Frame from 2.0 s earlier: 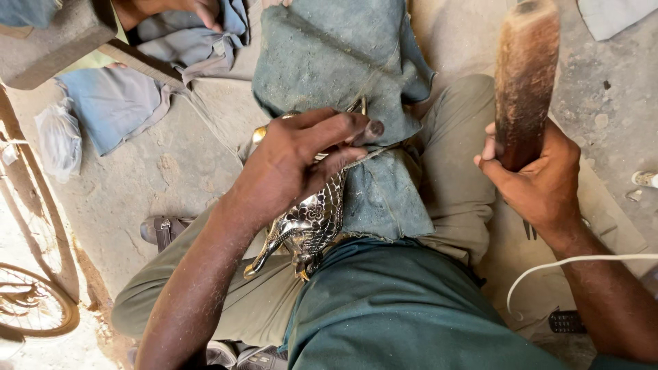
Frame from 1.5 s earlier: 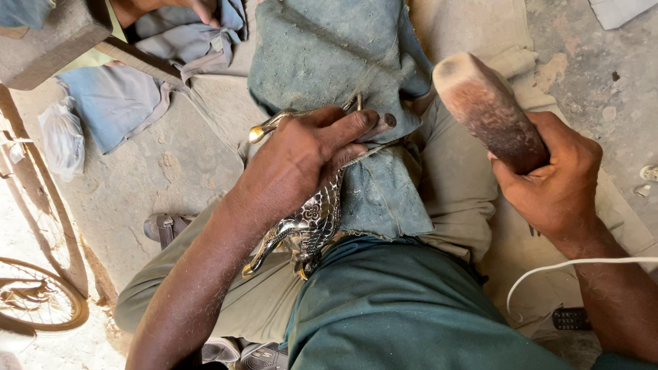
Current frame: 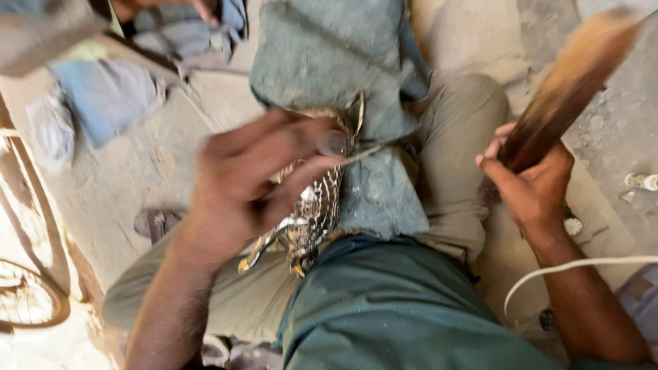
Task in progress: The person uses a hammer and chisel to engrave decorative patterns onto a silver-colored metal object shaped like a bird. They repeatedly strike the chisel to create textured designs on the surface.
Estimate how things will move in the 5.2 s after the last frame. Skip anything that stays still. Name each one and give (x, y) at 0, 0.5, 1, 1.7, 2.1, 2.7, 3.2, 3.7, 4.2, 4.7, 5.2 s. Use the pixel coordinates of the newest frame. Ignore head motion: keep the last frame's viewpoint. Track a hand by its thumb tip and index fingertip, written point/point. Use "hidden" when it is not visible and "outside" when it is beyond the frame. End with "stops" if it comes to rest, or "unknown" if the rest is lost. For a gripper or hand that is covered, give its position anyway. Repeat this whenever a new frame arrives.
wooden mallet stick: (560, 103) (441, 134) (444, 131) (454, 165) (453, 163) (546, 81) (486, 66) (521, 66) (539, 51) (569, 52) (575, 69)
small metal chisel: (329, 144) (391, 314) (272, 266) (280, 231) (307, 114) (356, 93) (368, 97) (370, 97) (372, 96) stops
left hand: (337, 169)/(333, 145) (387, 342)/(404, 324) (300, 280)/(306, 247) (305, 240)/(290, 207) (326, 142)/(316, 118) (358, 123)/(361, 91) (359, 132)/(371, 89) (362, 129)/(374, 89) (364, 131)/(375, 85) (366, 125)/(378, 83) (369, 120)/(378, 82)
right hand: (474, 148)/(490, 121) (424, 162)/(444, 123) (427, 158)/(449, 123) (429, 175)/(429, 140) (424, 163)/(425, 132) (484, 137)/(495, 118) (516, 127)/(508, 95) (533, 132)/(532, 108) (531, 129)/(525, 100) (533, 125)/(529, 91) (535, 128)/(536, 102)

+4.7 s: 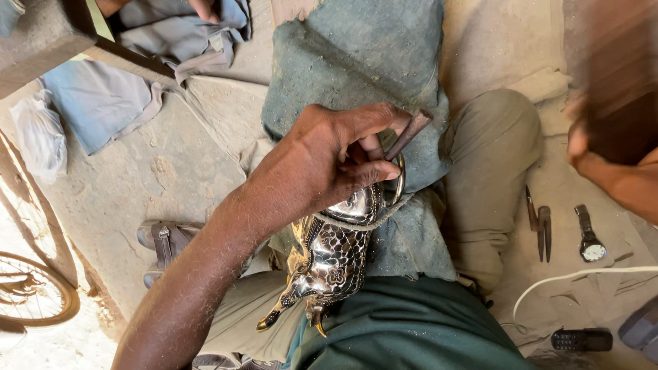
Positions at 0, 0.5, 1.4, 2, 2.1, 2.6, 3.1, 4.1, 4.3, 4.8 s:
wooden mallet stick: (622, 77) (626, 98) (571, 75) (568, 86) (547, 87) (526, 132) (533, 121) (646, 119) (560, 126) (540, 149)
small metal chisel: (405, 139) (406, 137) (399, 129) (390, 149) (395, 146) (395, 153) (401, 149) (406, 177) (415, 177) (412, 178)
left hand: (393, 172)/(409, 126) (396, 165)/(409, 124) (389, 167)/(394, 120) (391, 179)/(393, 152) (389, 182)/(389, 146) (395, 186)/(402, 138) (395, 181)/(402, 138) (395, 209)/(409, 164) (399, 207)/(409, 168) (396, 206)/(409, 162)
right hand: (569, 154)/(569, 116) (571, 158)/(576, 131) (590, 154)/(591, 143) (577, 165)/(578, 141) (582, 165)/(582, 134) (593, 167)/(577, 135) (592, 158)/(589, 144) (581, 166)/(595, 170) (583, 192)/(597, 166) (567, 194)/(574, 163)

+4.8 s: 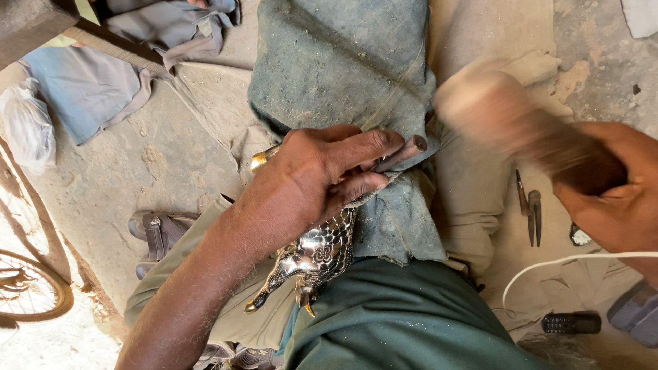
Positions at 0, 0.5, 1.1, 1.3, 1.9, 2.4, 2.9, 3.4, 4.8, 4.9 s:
wooden mallet stick: (529, 128) (624, 107) (551, 103) (535, 114) (564, 85) (629, 101) (628, 83) (626, 111) (540, 83) (544, 80)
small metal chisel: (400, 155) (402, 152) (399, 148) (400, 150) (393, 143) stops
left hand: (385, 184)/(398, 139) (392, 181)/(406, 133) (386, 180)/(400, 132) (388, 182)/(400, 134) (390, 171)/(402, 127) (392, 166)/(400, 133) (389, 169)/(399, 124) (387, 170)/(392, 129) (386, 173)/(392, 133) (382, 176)/(392, 134)
right hand: (556, 173)/(562, 141) (562, 176)/(569, 144) (560, 165)/(566, 138) (570, 164)/(571, 133) (570, 150)/(580, 123) (558, 148)/(567, 116) (568, 144)/(577, 126) (564, 141)/(572, 99) (578, 146)/(578, 111) (572, 146)/(577, 111)

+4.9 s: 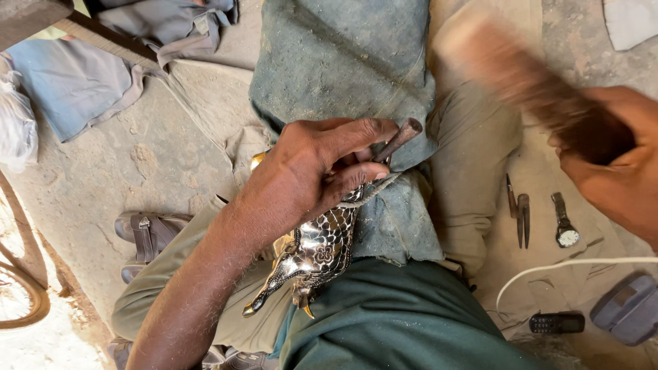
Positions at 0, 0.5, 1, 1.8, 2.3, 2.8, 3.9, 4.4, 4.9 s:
wooden mallet stick: (535, 87) (521, 130) (484, 148) (492, 148) (494, 146) (496, 145) outside (509, 17) outside
small metal chisel: (397, 141) (399, 158) (192, 167) (307, 102) (330, 106) (342, 130) (334, 113) stops
left hand: (382, 175)/(393, 134) (396, 178)/(409, 152) (217, 155)/(203, 154) (324, 128)/(320, 105) (336, 141)/(337, 118) (344, 168)/(341, 116) (345, 152)/(323, 109) (348, 149)/(330, 109) (345, 158)/(327, 114)
right hand: (561, 150)/(565, 117) (552, 167)/(562, 134) (440, 152)/(453, 139) (449, 150)/(460, 131) (455, 151)/(463, 130) (456, 153)/(465, 134) (601, 20)/(565, 26) (602, 44)/(576, 29) (596, 40)/(575, 8)

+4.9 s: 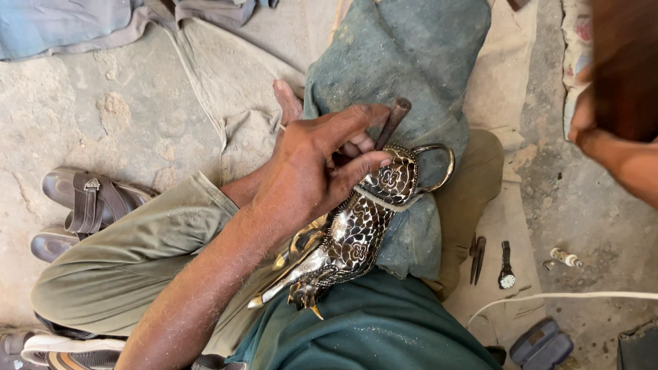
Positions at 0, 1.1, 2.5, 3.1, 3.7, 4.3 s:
wooden mallet stick: (625, 67) (532, 97) hidden (296, 103) (280, 132) (279, 136)
small metal chisel: (390, 126) (393, 129) hidden (268, 142) (255, 166) (255, 168)
right hand: (577, 126)/(571, 98) (603, 121)/(602, 98) (461, 162)/(460, 157) (481, 163)/(474, 177) (487, 164)/(481, 175) (483, 160)/(480, 171)

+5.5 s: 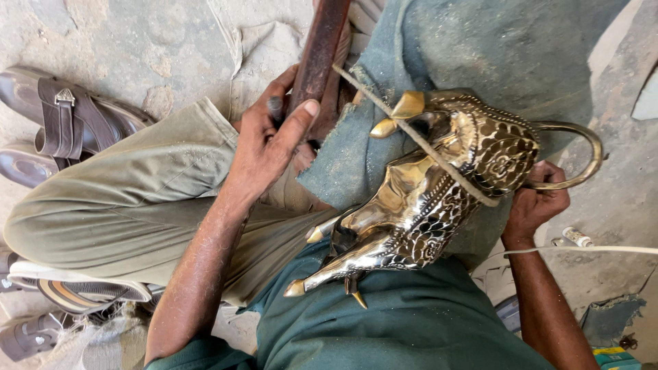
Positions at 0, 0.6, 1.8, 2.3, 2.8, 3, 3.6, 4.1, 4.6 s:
wooden mallet stick: (321, 57) outside (628, 35) outside (592, 89) (624, 73) (620, 72) (604, 72) outside
small metal chisel: (275, 109) outside (415, 109) (434, 107) (378, 160) (377, 143) (263, 143) (284, 102) (432, 97)
grey rope strap: (427, 149) (427, 149) (427, 149) (427, 149) (427, 149) (434, 168) (383, 184) (480, 260) (480, 260)
left hand: (308, 107)/(301, 69) (619, 219)/outside (429, 147)/(409, 121) (436, 153)/(428, 112) (395, 218)/(393, 138) (390, 232)/(396, 110) (289, 154)/(295, 134) (267, 134)/(297, 101) (439, 137)/(423, 114)
right hand: (545, 141)/(531, 148) outside (575, 104)/(583, 105) (606, 57)/(626, 44) (504, 149)/(526, 136) (492, 126)/(530, 121) (511, 110)/(559, 78) (517, 114)/(548, 93) outside

